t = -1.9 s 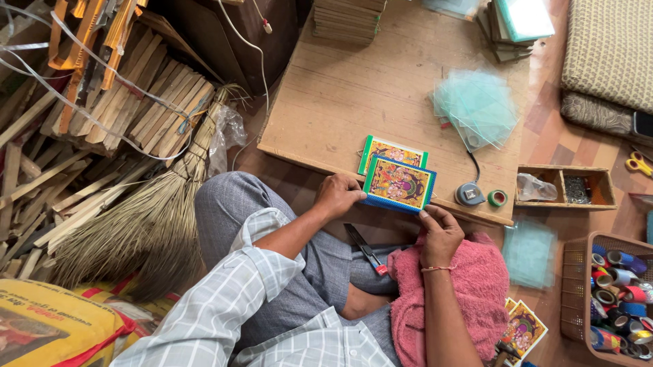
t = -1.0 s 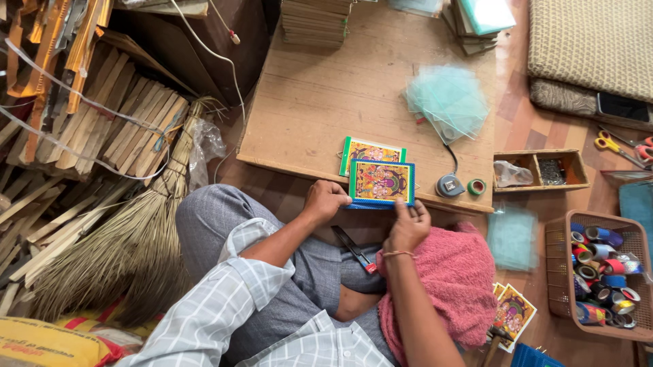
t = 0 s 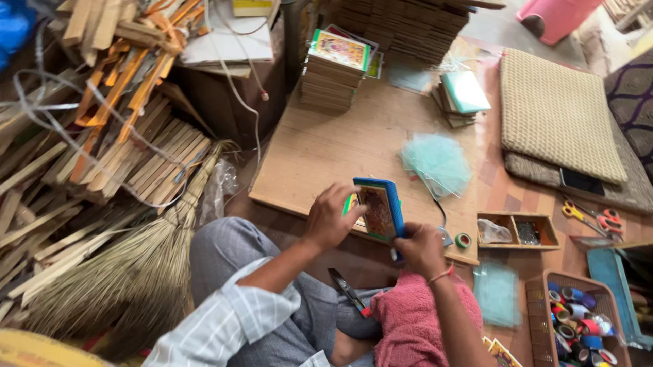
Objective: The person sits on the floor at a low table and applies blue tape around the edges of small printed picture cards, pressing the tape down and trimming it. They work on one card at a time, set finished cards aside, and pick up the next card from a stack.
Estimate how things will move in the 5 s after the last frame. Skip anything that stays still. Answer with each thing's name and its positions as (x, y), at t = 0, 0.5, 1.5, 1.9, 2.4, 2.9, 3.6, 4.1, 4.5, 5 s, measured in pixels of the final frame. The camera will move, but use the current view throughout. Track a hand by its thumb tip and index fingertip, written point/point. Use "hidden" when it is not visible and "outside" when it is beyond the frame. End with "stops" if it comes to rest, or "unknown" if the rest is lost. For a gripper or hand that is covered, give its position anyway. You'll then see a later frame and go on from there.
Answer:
picture card with blue taped edges: (379, 209) (393, 215) (371, 214) (372, 212) (381, 216) (363, 213) (363, 208) (377, 210) (375, 219) (374, 217)
blue tape roll: (396, 255) (397, 249) (400, 236) (402, 236) (410, 231) hidden hidden (403, 247) (369, 258) (362, 253)
left hand: (363, 209)/(357, 190) (385, 212)/(382, 209) (350, 198)/(348, 199) (355, 191)/(353, 196) (357, 194)/(352, 199) (345, 189)/(346, 190) (347, 199)/(347, 196) (352, 192)/(344, 177) (365, 286)/(368, 278) (368, 266)/(364, 257)
right hand: (396, 241)/(397, 235) (400, 220)/(402, 219) (396, 214)/(397, 218) (399, 212)/(400, 213) (361, 224)/(360, 199) (379, 223)/(376, 208) (378, 215)/(375, 205) (400, 224)/(403, 224) (385, 238)/(379, 237) (383, 237)/(379, 236)

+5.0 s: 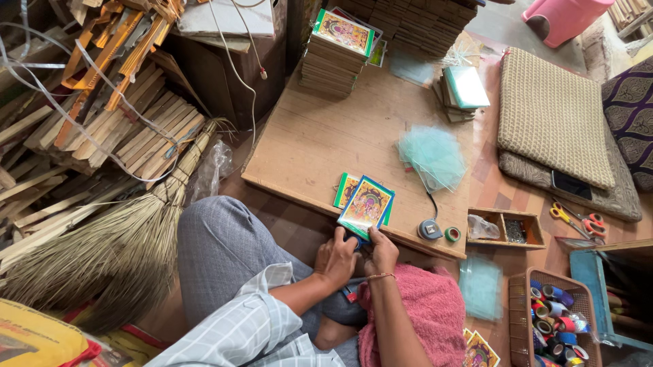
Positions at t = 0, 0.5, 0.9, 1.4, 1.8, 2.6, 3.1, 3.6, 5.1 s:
black and red cutter knife: (349, 295) (349, 295) (349, 295) (349, 295) (349, 295) (349, 295) (349, 295) (329, 272) (360, 257)
left hand: (358, 255)/(353, 246) (335, 236)/(324, 232) (334, 232)/(327, 219) (339, 234)/(335, 228) (339, 231)/(335, 230) (341, 236)/(334, 238) (342, 236)/(339, 239) (348, 235)/(343, 237) (352, 241)/(353, 239)
right hand: (374, 227)/(369, 226) (374, 228)/(369, 228) (383, 232)/(374, 234) (374, 247)/(377, 242) (373, 246)/(376, 244) (378, 240)/(382, 234) (379, 235)/(386, 233) (332, 280)/(336, 279) (361, 283)/(366, 260)

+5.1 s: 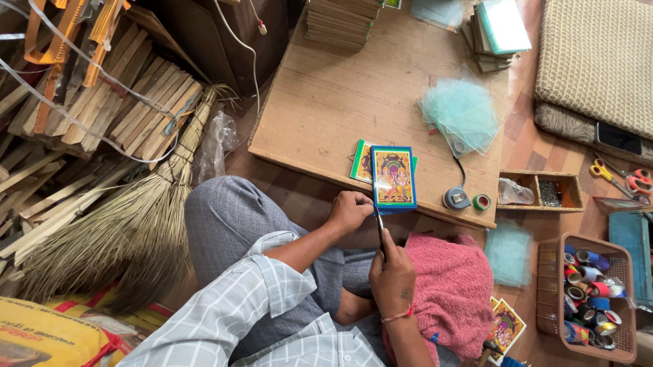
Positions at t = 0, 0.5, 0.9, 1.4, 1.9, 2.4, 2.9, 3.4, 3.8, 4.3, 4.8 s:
picture card with blue taped edges: (393, 178) (393, 176) (393, 177) (389, 172) (409, 162) (412, 154) (395, 162) (394, 169) (396, 170) (393, 169) (392, 166)
blue tape roll: hidden (348, 165) (333, 156) (313, 143) stops
black and red cutter knife: (381, 230) (353, 257) (349, 245) stops
left hand: (370, 208)/(370, 205) (349, 167)/(347, 147) (336, 152)/(325, 130) (348, 150)/(344, 138) (372, 147)/(377, 140) (362, 139)/(368, 144) (387, 147)/(386, 148) (387, 151)/(386, 155) (391, 150)/(387, 155) (393, 148)/(389, 154) (387, 164)/(390, 155)
right hand: (380, 252)/(385, 228) (361, 257)/(365, 247) (373, 202)/(386, 192) (379, 192)/(376, 194) (416, 193)/(421, 191) (441, 171)/(444, 167) (416, 164)/(414, 160) (419, 165)/(420, 163) (422, 162)/(422, 162) (405, 170)/(406, 156) (405, 166)/(410, 158)

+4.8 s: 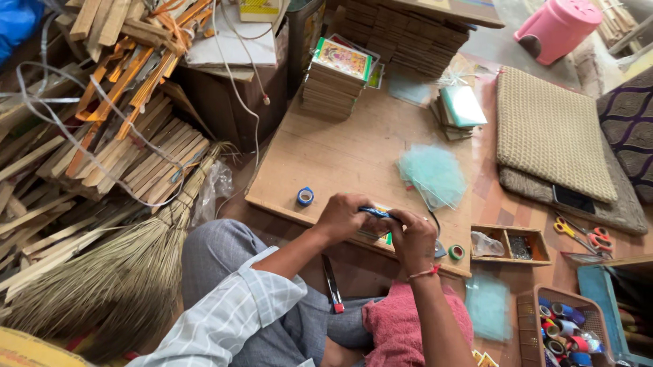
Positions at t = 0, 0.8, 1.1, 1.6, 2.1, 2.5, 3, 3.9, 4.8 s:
picture card with blue taped edges: (375, 219) (373, 227) (379, 214) (383, 219) (368, 239) (364, 266) (355, 256) (357, 255) (351, 270)
left hand: (371, 217)/(374, 209) (366, 227)/(369, 218) (372, 239)/(378, 225) (362, 247)/(368, 240) (352, 204)/(363, 212) (362, 218)/(369, 233) (343, 206)/(357, 220) (341, 214)/(356, 223) (351, 235)/(350, 225)
right hand: (388, 219)/(391, 212) (403, 221)/(397, 217) (405, 236)/(397, 230) (409, 254)/(399, 241) (395, 262)/(382, 259) (399, 232)/(385, 238) (379, 288)/(366, 274) (382, 285)/(372, 273) (376, 297)/(367, 285)

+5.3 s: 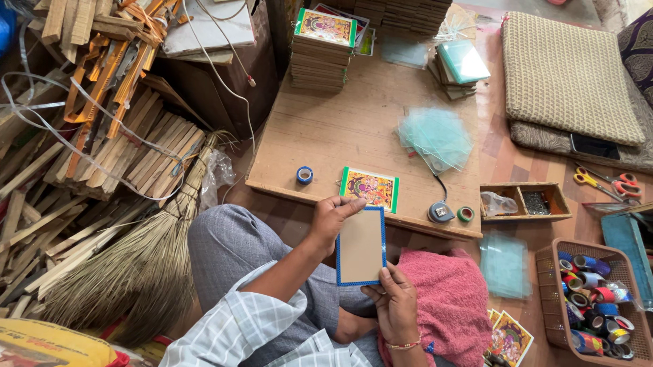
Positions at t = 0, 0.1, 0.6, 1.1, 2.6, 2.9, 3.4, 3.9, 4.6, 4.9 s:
picture card with blue taped edges: (361, 246) (360, 245) (359, 247) (386, 273) outside outside hidden hidden outside outside
picture card with green edges: (325, 28) (325, 28) (325, 28) (325, 28) (325, 28) (325, 28) (325, 28) (333, 38) (364, 200) (362, 201)
left hand: (362, 201)/(361, 205) (364, 204)/(358, 206) (362, 213)/(357, 207) (362, 214)/(368, 230) (356, 235)/(360, 233) (357, 229)/(361, 226) (322, 86)/(295, 64) (312, 58)/(301, 57) (323, 211)/(319, 208) (314, 211)/(311, 213)
right hand: (387, 270)/(376, 260) (384, 270)/(375, 260) (384, 271)/(375, 261) (402, 290)/(362, 260) outside outside (420, 281)/(429, 274) (426, 282)/(433, 278) (424, 275)/(429, 274) (447, 265)/(449, 264)

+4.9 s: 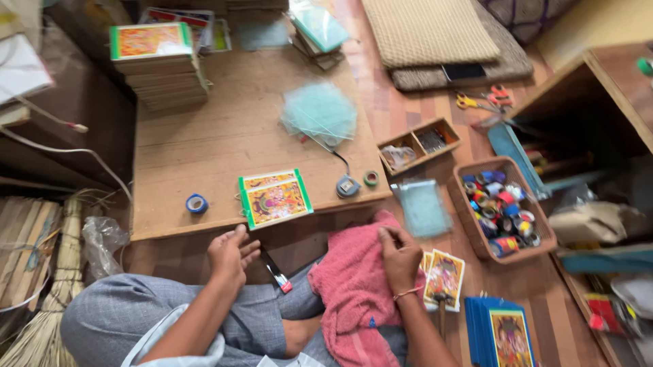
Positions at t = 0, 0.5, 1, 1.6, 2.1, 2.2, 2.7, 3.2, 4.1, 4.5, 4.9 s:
picture card with green edges: (276, 202) (283, 206) (287, 206) (291, 204) (291, 204) (290, 203) (278, 200) stops
left hand: (242, 227)/(240, 229) (255, 212)/(253, 211) (275, 214)/(275, 214) (285, 209)/(287, 210) (290, 210)/(291, 211) (290, 208)/(291, 210) (264, 189)/(283, 183) (273, 205)/(294, 182) (257, 191)/(281, 175) (255, 189)/(277, 176) (283, 214)/(300, 196)
right hand: (380, 228)/(382, 225) (355, 133)/(380, 133) (376, 133)/(381, 137) (360, 132)/(373, 133) (367, 123)/(371, 125) (373, 117)/(376, 119) (319, 215)/(322, 211) (275, 235)/(285, 184) (264, 304)/(269, 229) (259, 308)/(269, 232) (277, 239)/(294, 178)

